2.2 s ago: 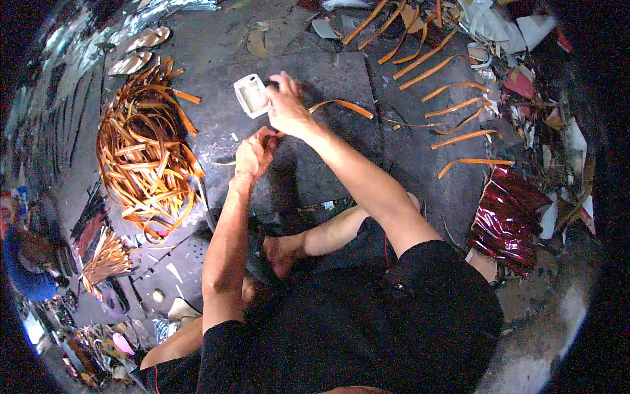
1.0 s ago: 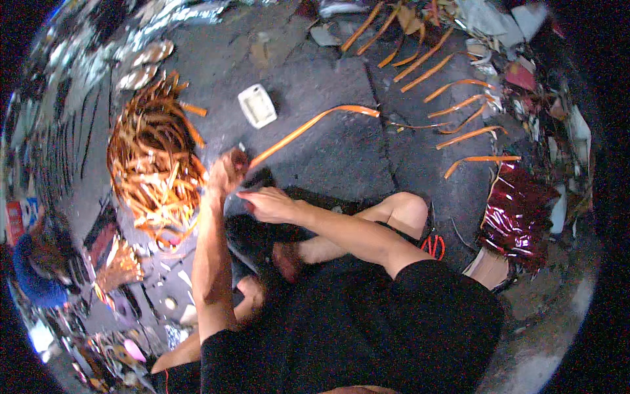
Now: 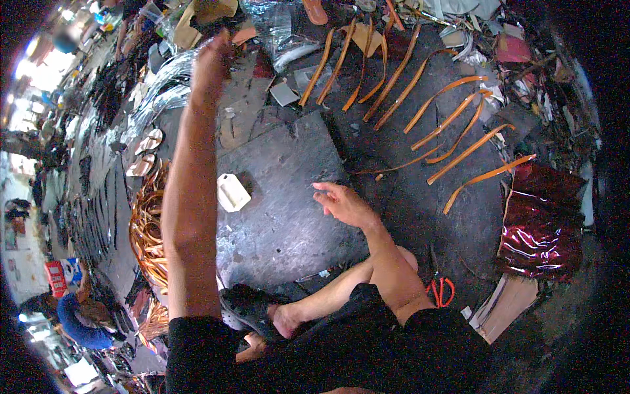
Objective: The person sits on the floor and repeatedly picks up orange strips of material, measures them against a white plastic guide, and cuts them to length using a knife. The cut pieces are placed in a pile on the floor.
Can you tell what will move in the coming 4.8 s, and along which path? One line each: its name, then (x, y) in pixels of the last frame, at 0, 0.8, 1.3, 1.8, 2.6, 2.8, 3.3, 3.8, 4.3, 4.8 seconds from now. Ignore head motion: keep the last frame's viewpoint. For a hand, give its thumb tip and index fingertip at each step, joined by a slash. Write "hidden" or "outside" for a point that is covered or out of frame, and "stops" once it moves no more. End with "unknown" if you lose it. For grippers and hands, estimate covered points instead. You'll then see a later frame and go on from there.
orange strip: hidden hidden hidden (216, 250) (278, 209) (279, 210) (284, 196) (280, 199) (270, 215) (276, 201)
left hand: (235, 49)/(238, 48) (160, 233)/(158, 228) (109, 244)/(115, 244) (196, 262)/(197, 262) (258, 231)/(258, 227) (258, 233)/(258, 226) (253, 233)/(253, 229) (245, 239)/(249, 237) (248, 241)/(251, 238) (258, 226)/(259, 220)
right hand: (316, 197)/(315, 186) (298, 207)/(298, 180) (301, 198)/(300, 182) (203, 262)/(196, 249) (232, 220)/(228, 192) (230, 217)/(232, 192) (320, 172)/(319, 151) (251, 238)/(250, 221) (227, 219)/(225, 190) (236, 190)/(244, 185)

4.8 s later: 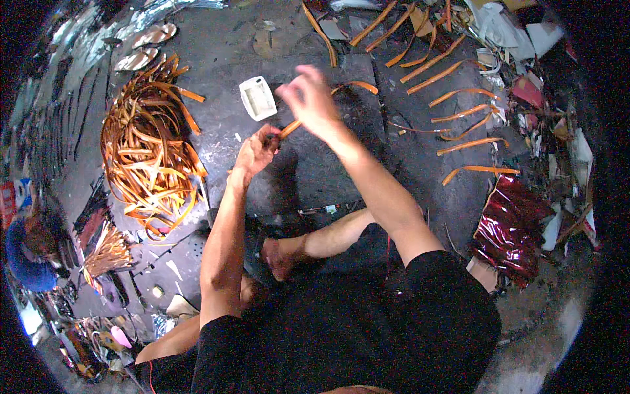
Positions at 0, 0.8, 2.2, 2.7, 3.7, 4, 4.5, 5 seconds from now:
orange strip: (294, 125) (297, 122) (305, 32) stops
orange strip: hidden hidden hidden hidden (233, 155) (283, 140) (280, 133) (278, 137)
left hand: (275, 141)/(277, 136) (217, 157)/(214, 155) (291, 39)/(286, 43) (140, 125)/(136, 126) (206, 165)/(202, 165) (252, 149)/(250, 153) (257, 148)/(257, 144) (253, 153)/(267, 141)
right hand: (283, 90)/(291, 89) (257, 180)/(244, 155) (391, 102)/(382, 97) (355, 111)/(356, 98) (259, 157)/(241, 130) (320, 133)/(306, 117) (309, 109)/(313, 87) (264, 117)/(272, 105)

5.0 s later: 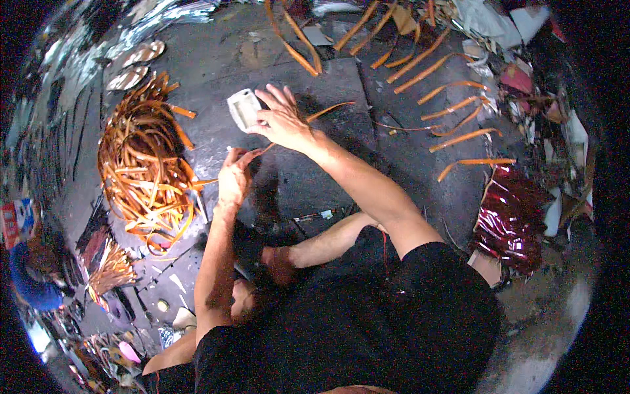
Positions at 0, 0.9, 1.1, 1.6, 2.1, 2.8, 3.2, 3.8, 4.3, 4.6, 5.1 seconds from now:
orange strip: (268, 148) (284, 139) (297, 127) (291, 127) (293, 127) (302, 123) outside (270, 41) stops
left hand: (245, 165)/(257, 152) (233, 171)/(237, 170) (248, 168)/(250, 164) (260, 153)/(260, 150) (214, 171)/(215, 172) (255, 163)/(258, 154) outside (255, 69)/(249, 65) (101, 184)/(97, 188) (105, 187)/(104, 194) (172, 169)/(172, 153)
right hand: (253, 129)/(260, 117) (271, 171)/(264, 149) (263, 146)/(263, 128) (308, 117)/(300, 102) (261, 182)/(249, 155) (364, 107)/(358, 97) (371, 102)/(370, 94) (368, 102)/(367, 93) (346, 111)/(345, 98) (350, 115)/(349, 103) (217, 142)/(213, 95)

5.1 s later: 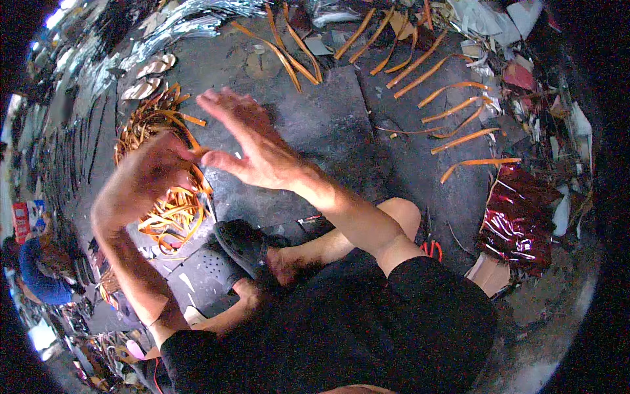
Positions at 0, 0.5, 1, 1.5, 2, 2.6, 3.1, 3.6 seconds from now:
orange strip: (199, 154) (279, 150) (273, 151) (285, 143) (279, 146) (292, 130) (292, 129) (291, 135)
left hand: (178, 171)/(178, 156) (254, 170)/(257, 171) (269, 160)/(271, 152) (267, 161)/(269, 155) (249, 172)/(252, 169) (277, 152)/(279, 146) (248, 171)/(249, 169) (252, 169)/(250, 163)
right hand: (217, 146)/(212, 104) (334, 127)/(327, 113) (250, 142)/(253, 117) (331, 116)/(330, 102) (269, 163)/(271, 145) (298, 115)/(296, 99) (289, 159)/(280, 140) (256, 210)/(245, 200)

